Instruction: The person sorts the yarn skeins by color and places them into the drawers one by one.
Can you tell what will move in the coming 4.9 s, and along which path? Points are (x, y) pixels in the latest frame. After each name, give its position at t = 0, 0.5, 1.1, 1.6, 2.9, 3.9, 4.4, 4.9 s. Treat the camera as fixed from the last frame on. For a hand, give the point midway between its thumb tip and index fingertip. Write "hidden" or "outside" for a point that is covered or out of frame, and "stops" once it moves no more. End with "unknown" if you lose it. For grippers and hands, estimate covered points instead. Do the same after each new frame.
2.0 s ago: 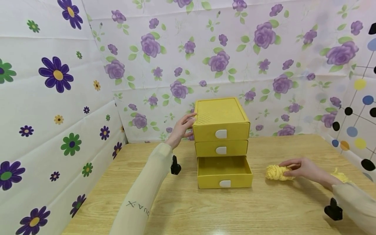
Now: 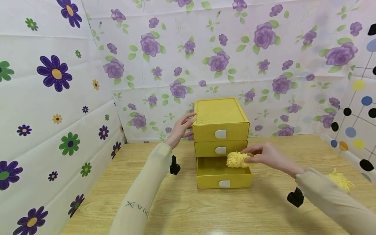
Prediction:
yellow yarn skein: (239, 160) (227, 160) (216, 161) (215, 161) (216, 174) stops
right hand: (240, 156) (227, 157) (215, 157) (213, 158) (214, 158) (243, 152) (260, 149) (275, 151)

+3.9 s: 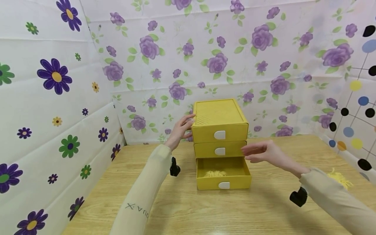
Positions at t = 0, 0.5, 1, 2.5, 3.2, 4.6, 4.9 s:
yellow yarn skein: (338, 180) (338, 180) (338, 180) (338, 180) (338, 180) (331, 182) (323, 175)
right hand: (242, 152) (259, 150) (274, 151) (316, 165) (327, 174) (322, 176) (315, 169)

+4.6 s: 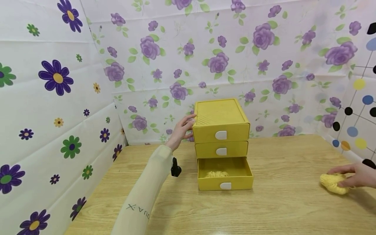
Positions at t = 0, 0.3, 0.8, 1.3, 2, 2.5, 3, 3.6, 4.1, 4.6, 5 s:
yellow yarn skein: (335, 183) (326, 175) (311, 166) (292, 162) (272, 159) (261, 159) (248, 161) (238, 163) (233, 172) stops
right hand: (325, 177) (318, 170) (304, 160) (288, 156) (268, 155) (257, 155) (244, 157) (233, 159) (233, 158) (235, 157) (232, 162)

